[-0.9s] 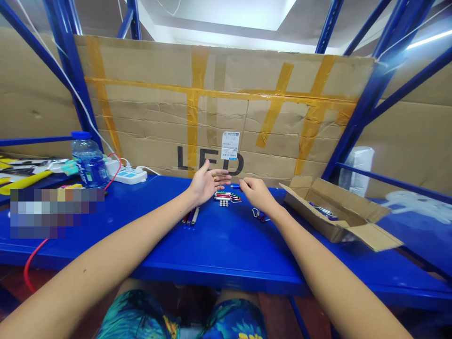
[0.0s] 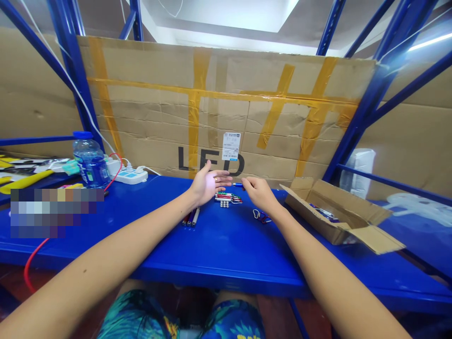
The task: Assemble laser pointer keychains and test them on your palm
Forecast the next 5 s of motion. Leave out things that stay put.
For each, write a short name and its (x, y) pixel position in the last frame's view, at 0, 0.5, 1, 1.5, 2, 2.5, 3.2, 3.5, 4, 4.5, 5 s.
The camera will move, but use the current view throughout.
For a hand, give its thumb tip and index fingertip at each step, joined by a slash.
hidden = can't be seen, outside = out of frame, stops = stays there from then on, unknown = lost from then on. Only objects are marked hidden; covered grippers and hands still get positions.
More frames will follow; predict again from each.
left hand: (210, 159)/(229, 173) (211, 160)/(230, 173) (211, 159)/(230, 173) (212, 160)/(231, 174) (212, 161)/(230, 174) (213, 161)/(231, 175) (213, 161)/(230, 175) (213, 161)/(231, 175) (215, 161)/(232, 175) (234, 188)/(236, 185) (228, 185)/(227, 186)
right hand: (242, 178)/(246, 192) (242, 179)/(249, 191) (242, 180)/(249, 191) (242, 180)/(251, 191) (242, 179)/(252, 191) (239, 181)/(248, 192) (238, 182)/(249, 193) (239, 182)/(249, 193) (239, 177)/(245, 191) (236, 187)/(239, 190) (241, 188)/(243, 186)

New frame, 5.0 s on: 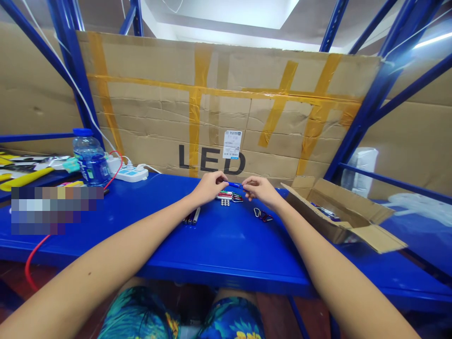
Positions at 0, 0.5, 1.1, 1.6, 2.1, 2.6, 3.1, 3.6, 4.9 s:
left hand: (229, 183)/(228, 184) (226, 185)/(226, 185) (220, 184)/(222, 184) (221, 186)/(222, 186) (220, 187)/(222, 189) (222, 188)/(224, 189) (224, 188)/(225, 189) (205, 197)/(206, 199) (218, 198)/(220, 202)
right hand: (242, 187)/(244, 185) (244, 186)/(243, 189) (239, 187)/(235, 186) (240, 191)/(234, 190) (239, 190)/(234, 194) (241, 190)/(236, 192) (241, 188)/(236, 192) (244, 188)/(238, 190) (244, 197)/(246, 194)

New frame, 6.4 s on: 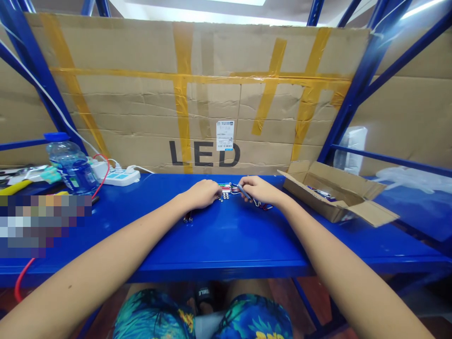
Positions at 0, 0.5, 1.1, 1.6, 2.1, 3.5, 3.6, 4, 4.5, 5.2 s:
silver laser pointer body: (244, 193) (224, 219) (238, 191) stops
left hand: (216, 195)/(217, 200) (214, 198)/(216, 201) (220, 191)/(221, 192) (229, 186)/(231, 187) (230, 188)/(233, 189) (233, 193)/(231, 191) stops
right hand: (244, 191)/(241, 191) (227, 200)/(234, 202) (238, 192)/(238, 193) (230, 193)/(232, 197) (231, 195)/(230, 194) (236, 190)/(232, 195) stops

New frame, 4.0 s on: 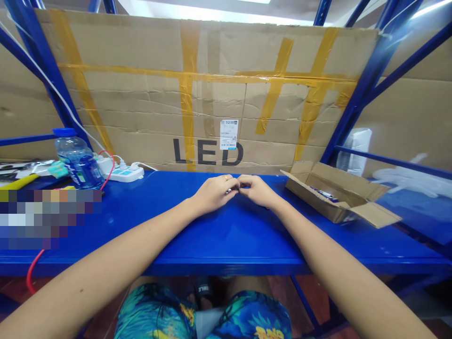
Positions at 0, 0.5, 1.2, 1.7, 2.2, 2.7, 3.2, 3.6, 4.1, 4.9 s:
left hand: (235, 190)/(238, 190) (236, 192)/(237, 191) (236, 191)/(237, 189) (236, 188)/(238, 189) (236, 188)/(237, 189) (235, 187)/(238, 187) (236, 189)/(238, 187) (227, 184)/(228, 184) (221, 197)/(220, 200) (231, 186)/(232, 186)

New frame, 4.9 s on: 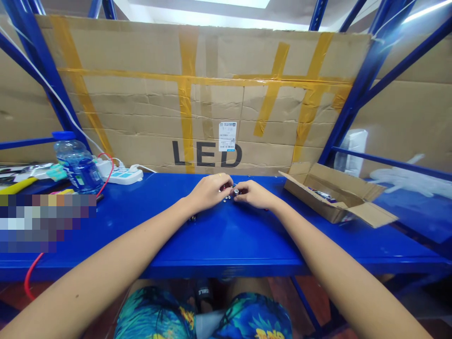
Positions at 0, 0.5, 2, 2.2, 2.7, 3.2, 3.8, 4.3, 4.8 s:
small silver end cap: hidden hidden (209, 204) (210, 202) (228, 187) stops
left hand: (230, 188)/(232, 188) (227, 191)/(230, 191) (213, 193)/(213, 197) (207, 204)/(207, 205) (224, 188)/(225, 187) (228, 189)/(227, 189) stops
right hand: (236, 198)/(231, 198) (236, 198)/(231, 197) (233, 197)/(232, 199) (233, 198)/(232, 193) (232, 191)/(232, 189) (231, 189)/(234, 189) (234, 191)/(235, 187) (234, 187)/(233, 192) (233, 188)/(235, 191)

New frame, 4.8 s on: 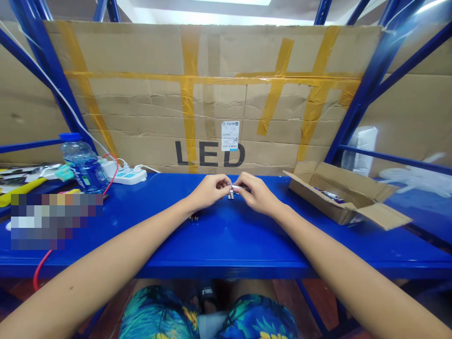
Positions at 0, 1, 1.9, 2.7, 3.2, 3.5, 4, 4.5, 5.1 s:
silver laser pointer body: (235, 188) (237, 187) (250, 185) (230, 182) stops
metal carabiner clip: hidden hidden (262, 202) (262, 202) (249, 201) (241, 188) (239, 185) stops
left hand: (233, 189)/(232, 189) (233, 192)/(231, 191) (237, 193)/(241, 194) (234, 184)/(235, 184) (235, 187)/(237, 186) (237, 190)/(240, 189) (237, 184)/(237, 188) (237, 186)/(238, 187) (235, 185)/(236, 184)
right hand: (236, 188)/(238, 191) (235, 189)/(237, 195) (243, 177)/(246, 183) (252, 187)/(259, 192) (252, 206)/(255, 205) (244, 190)/(244, 191) (241, 184)/(247, 186) (241, 186)/(245, 187) (242, 186)/(242, 190)

